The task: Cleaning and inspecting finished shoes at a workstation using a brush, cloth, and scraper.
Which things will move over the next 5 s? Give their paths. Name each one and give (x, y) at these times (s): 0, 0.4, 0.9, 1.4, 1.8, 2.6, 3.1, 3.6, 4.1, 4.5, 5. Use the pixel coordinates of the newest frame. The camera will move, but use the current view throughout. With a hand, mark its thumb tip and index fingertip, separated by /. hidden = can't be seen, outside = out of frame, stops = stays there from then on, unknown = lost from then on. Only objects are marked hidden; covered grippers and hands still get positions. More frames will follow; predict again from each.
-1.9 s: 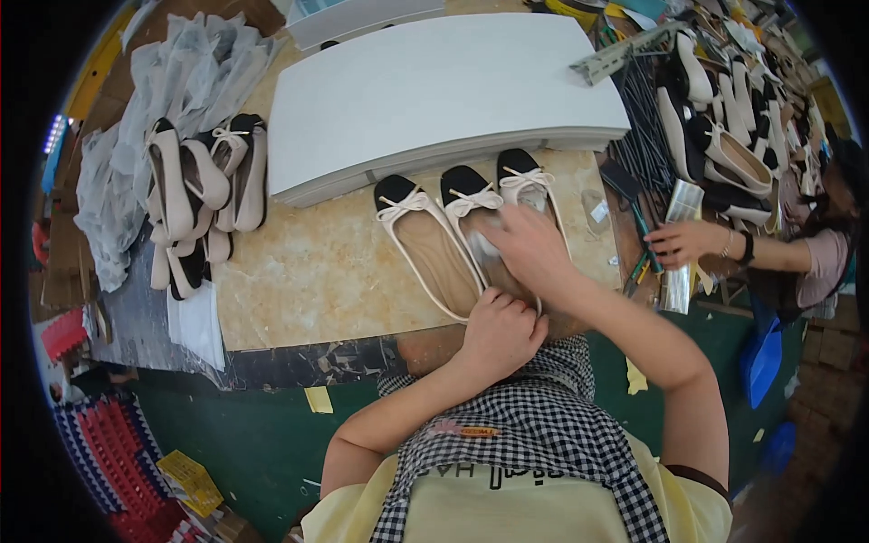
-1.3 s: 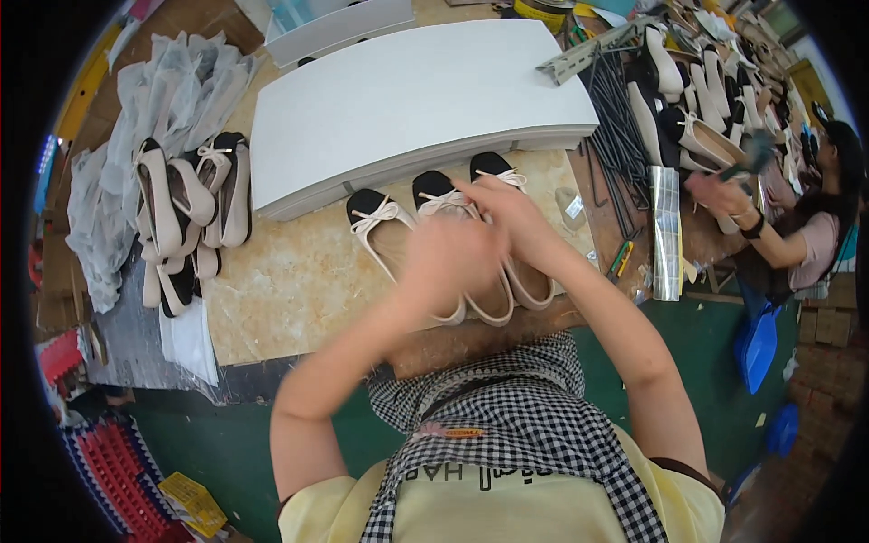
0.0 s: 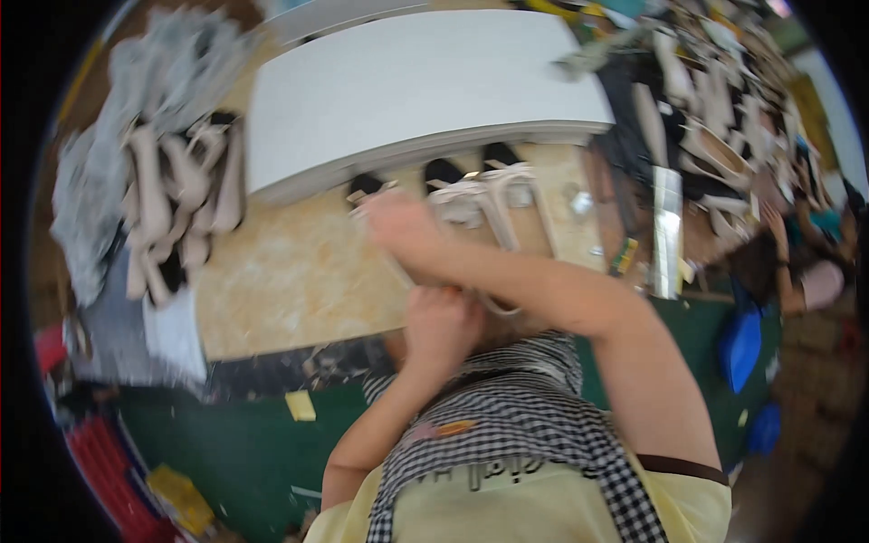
cream flat shoe with black toe: (391, 239) (415, 244) (364, 266) (405, 226) (402, 226) (400, 233) (332, 275) stops
cream flat shoe with black toe: (468, 228) (468, 228) (468, 228) (468, 228) (468, 228) (468, 228) (468, 228) (429, 230) (427, 240) (421, 234) (434, 239)
white tissue paper: (459, 210) (459, 210) (459, 210) (459, 210) (459, 210) (459, 210) (459, 210) (420, 192) (406, 196) (397, 194) hidden
white tissue paper: hidden (382, 218) (337, 223) (390, 179) (390, 183) (388, 188) hidden hidden hidden hidden hidden
thin black plastic stick: hidden hidden hidden (446, 240) (433, 220) (417, 218) (366, 253) (321, 286) stops
thin black plastic stick: hidden hidden hidden hidden hidden hidden hidden (532, 235) (451, 221) (449, 224) (446, 237)
left hand: (475, 302)/(465, 303) (459, 300)/(447, 300) (342, 278)/(365, 256) (372, 248)/(414, 231) (366, 259)/(407, 232) (380, 275)/(408, 240) (412, 272)/(399, 264) (413, 250)/(459, 240) (407, 274)/(429, 238) (386, 266)/(433, 233) (412, 267)/(459, 248)
right hand: (385, 236)/(373, 219) (392, 213)/(389, 176) (616, 189)/(618, 190) (500, 304)/(483, 252) (470, 272)/(454, 243) (435, 248)/(430, 218) (617, 191)/(628, 191) (544, 260)/(537, 222) (474, 259)/(466, 233) (480, 270)/(471, 251) (470, 273)/(469, 240)

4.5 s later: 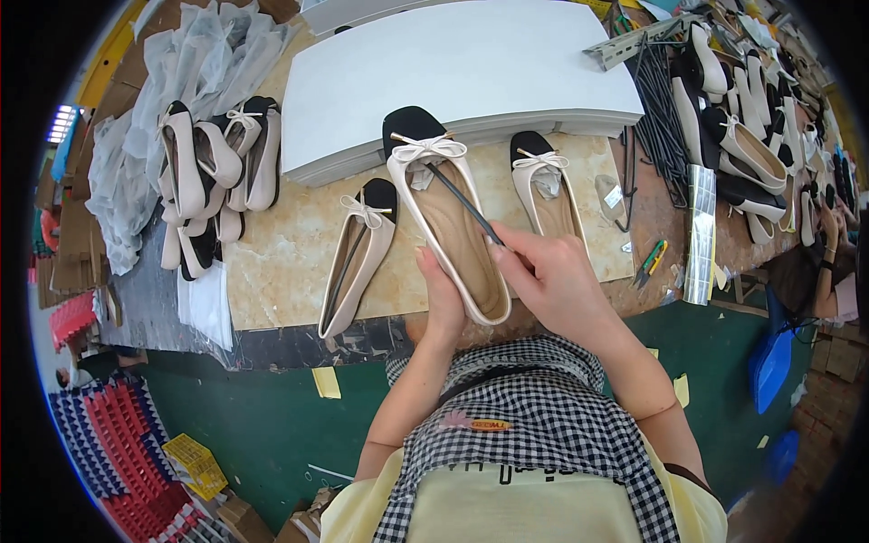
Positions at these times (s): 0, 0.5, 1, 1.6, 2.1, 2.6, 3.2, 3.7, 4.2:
cream flat shoe with black toe: (357, 258) (357, 258) (357, 258) (357, 258) (357, 258) (357, 258) (354, 249) (174, 182) hidden
cream flat shoe with black toe: (445, 217) (460, 223) (519, 266) (414, 260) (414, 260) (414, 260) (417, 238) (194, 171) hidden
cream flat shoe with black toe: (549, 204) (549, 204) (549, 204) (549, 204) (483, 207) (475, 224) (466, 263) (222, 186) hidden
thin black plastic stick: (467, 206) (466, 220) (521, 295) (410, 269) (410, 269) (410, 269) hidden hidden hidden
thin black plastic stick: hidden hidden hidden hidden (553, 209) (503, 208) (462, 269) hidden hidden
teal-handled brush: hidden hidden (696, 243) (696, 243) (696, 243) (696, 243) (685, 247) (664, 192) (647, 195)
left hand: (408, 246)/(460, 218) (435, 250)/(487, 234) (509, 313)/(516, 285) (526, 231)/(506, 198) (461, 224)/(497, 218) (457, 243)/(485, 219) (431, 277)/(412, 236) (198, 211)/(195, 209) (122, 179)/(124, 169)
right hand: (497, 256)/(491, 236) (489, 258)/(490, 225) (586, 178)/(573, 160) (630, 179)/(635, 187) (582, 253)/(580, 214) (507, 234)/(507, 201) (692, 243)/(685, 229) (659, 219)/(673, 198) (714, 210)/(721, 190)

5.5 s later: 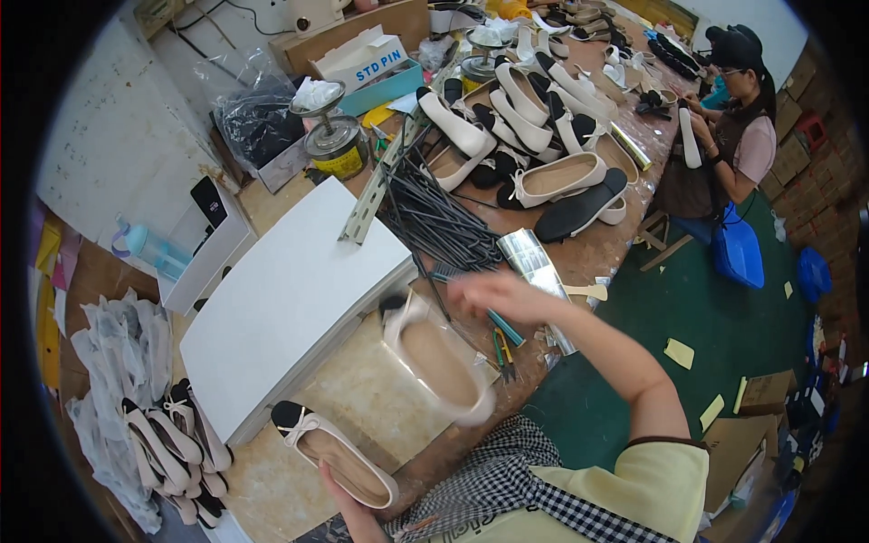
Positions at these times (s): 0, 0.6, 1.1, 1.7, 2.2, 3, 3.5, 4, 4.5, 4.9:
cream flat shoe with black toe: (335, 455) (339, 448) (335, 468) (356, 447) stops
cream flat shoe with black toe: (434, 358) (374, 416) (374, 416) (374, 416) (374, 416) (374, 416) (374, 416) (374, 416) (374, 416) (366, 419)
cream flat shoe with black toe: hidden (429, 181) (412, 381) (423, 388) (411, 390) (398, 375) (410, 386) (394, 389) stops
white tissue paper: hidden hidden hidden hidden (262, 322) (424, 392) (380, 359) (384, 371) stops
white tissue paper: hidden hidden hidden hidden hidden hidden hidden (279, 318) (351, 453) (363, 404)
left hand: (320, 464)/(335, 449) (406, 443)/(380, 411) (338, 443)/(309, 426) (324, 449)/(312, 434) (280, 322)/(270, 307) (460, 419)/(456, 422) (472, 430)/(458, 435) (298, 339)/(285, 324) (338, 426)/(324, 408) (447, 440)/(440, 446)
right hand: (471, 275)/(455, 255) (444, 225)/(452, 217) (442, 409)/(443, 386) (461, 387)/(442, 364) (465, 390)/(455, 353) (448, 384)/(424, 364) (392, 364)/(382, 332) (431, 392)/(421, 352) (395, 447)/(357, 409) (385, 397)/(362, 387)

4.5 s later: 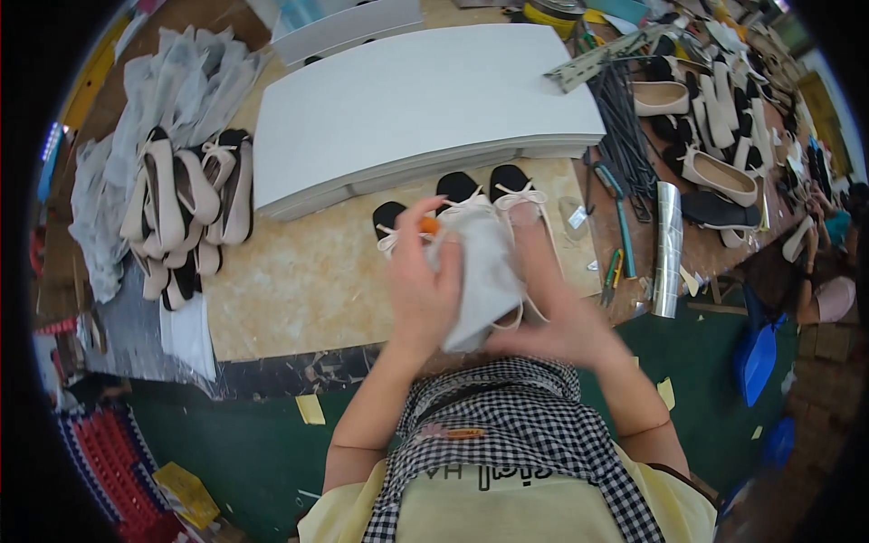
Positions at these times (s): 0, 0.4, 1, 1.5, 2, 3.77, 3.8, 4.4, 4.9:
cream flat shoe with black toe: (394, 238) (394, 238) (394, 238) (394, 238) (394, 238) (393, 251) (395, 246) (400, 252) (353, 285)
cream flat shoe with black toe: (466, 217) (475, 252) (456, 255) stops
white tissue paper: (478, 276) (473, 236) (463, 220) stops
white tissue paper: hidden hidden hidden (529, 250) (443, 232) (385, 206) (388, 202) (388, 207) hidden
thin black plastic stick: hidden hidden hidden hidden hidden hidden hidden (414, 242) (359, 292)
left hand: (457, 239)/(456, 209) (529, 324)/(513, 326) (470, 150)/(455, 122) (553, 340)/(553, 326) (437, 304)/(433, 287) (353, 273)/(415, 250) (353, 269)/(414, 246) (371, 280)/(416, 243) (340, 285)/(353, 274)
right hand: (497, 299)/(496, 232) (487, 243)/(471, 220) (493, 231)/(492, 196) (556, 252)/(530, 246) (438, 266)/(425, 226) (610, 230)/(614, 204) (586, 256)/(585, 225) (440, 275)/(434, 241) (619, 185)/(619, 174)

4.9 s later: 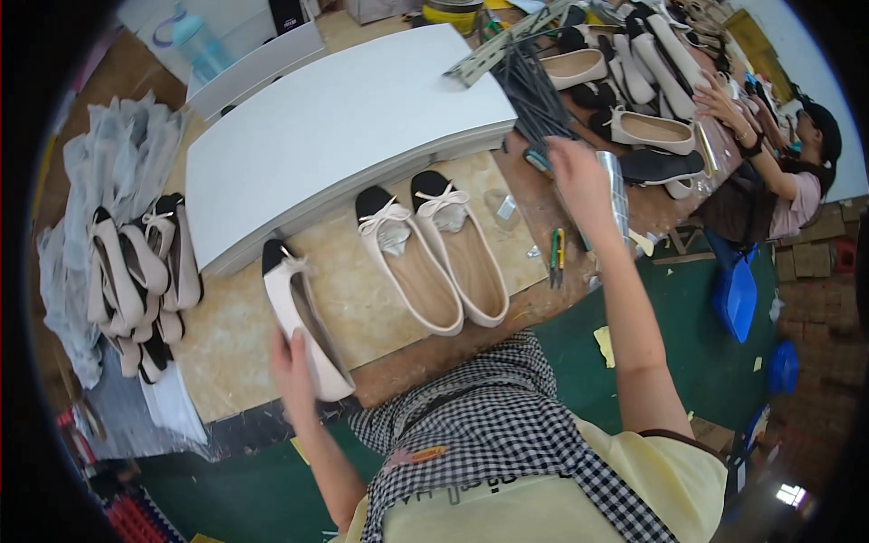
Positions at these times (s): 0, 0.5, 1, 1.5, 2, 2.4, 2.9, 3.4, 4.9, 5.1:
cream flat shoe with black toe: (307, 320) (276, 327) (276, 327) (276, 327) (276, 327) (276, 327) (276, 327) (276, 327) (256, 352) (146, 257)
cream flat shoe with black toe: (409, 262) (380, 287) (357, 259) (349, 267) (371, 270) (332, 305) (332, 305) (332, 305) (298, 295) (187, 190)
cream flat shoe with black toe: (460, 248) (460, 248) (460, 248) (460, 248) (460, 248) (460, 248) (391, 258) (366, 266) (330, 347) (229, 254)
white tissue paper: (449, 217) (449, 217) (449, 217) (449, 217) (449, 217) (449, 217) (379, 221) (355, 230) hidden hidden
white tissue paper: (392, 238) (358, 246) (343, 228) (328, 234) (349, 228) hidden hidden hidden hidden hidden
thin black plastic stick: (315, 326) (271, 337) (271, 337) (271, 337) (271, 337) (271, 337) (271, 337) (271, 337) hidden hidden
thin black plastic stick: hidden hidden hidden (370, 254) (377, 264) (331, 313) (331, 313) (331, 313) hidden hidden
thin black plastic stick: hidden hidden hidden hidden hidden hidden (543, 253) (387, 275) (336, 352) hidden
left hand: (296, 323)/(307, 309) (356, 296)/(374, 277) (341, 284)/(372, 265) (331, 294)/(358, 265) (349, 292)/(380, 273) (426, 275)/(397, 237) (375, 270)/(415, 258) (337, 290)/(385, 265) (314, 348)/(302, 334) (193, 275)/(182, 265)
right hand: (546, 166)/(544, 155) (576, 201)/(585, 205) (534, 231)/(533, 194) (396, 301)/(384, 268) (404, 300)/(388, 269) (563, 198)/(569, 201) (533, 258)/(529, 218) (433, 315)/(417, 289) (425, 296)/(406, 281) (494, 279)/(483, 265)

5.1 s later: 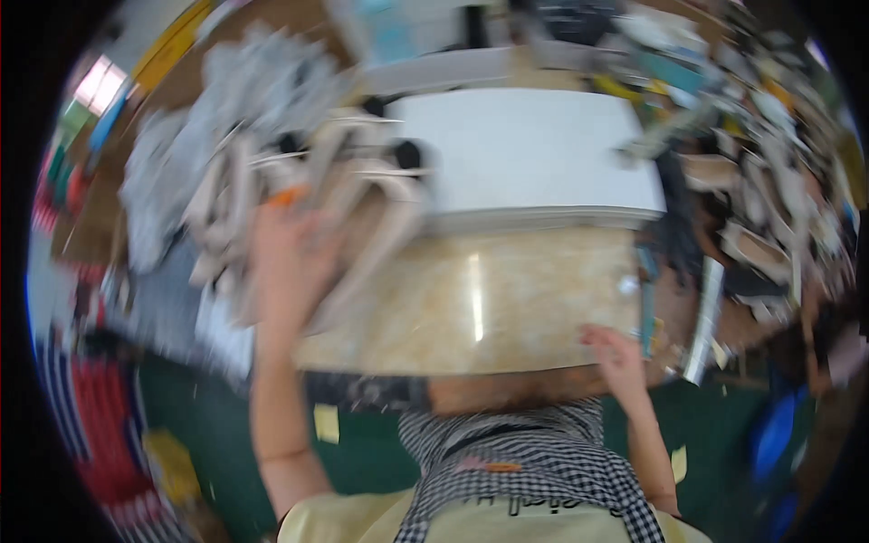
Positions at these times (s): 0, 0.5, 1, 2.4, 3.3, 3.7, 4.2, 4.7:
cream flat shoe with black toe: hidden hidden (718, 211) (429, 324) (429, 324) (429, 324) (429, 324) (421, 324)
cream flat shoe with black toe: hidden hidden (762, 192) (543, 343) (516, 345) (525, 349) (532, 345) (514, 336)
teal-handled brush: (646, 292) (646, 292) (646, 292) (649, 283) (639, 271) (587, 323) (629, 289) (642, 299)
left hand: (318, 241)/(310, 227) (271, 145)/(266, 129) (526, 305)/(536, 264) (541, 306)/(528, 282) (523, 325)/(519, 311) (531, 327)/(532, 317) (537, 334)/(537, 316) (433, 294)/(410, 253)
right hand: (588, 342)/(582, 327) (740, 250)/(753, 229) (727, 237)/(735, 225) (645, 294)/(646, 281) (651, 307)/(641, 276) (637, 333)/(623, 303) (643, 327)/(632, 297) (647, 315)/(652, 282)

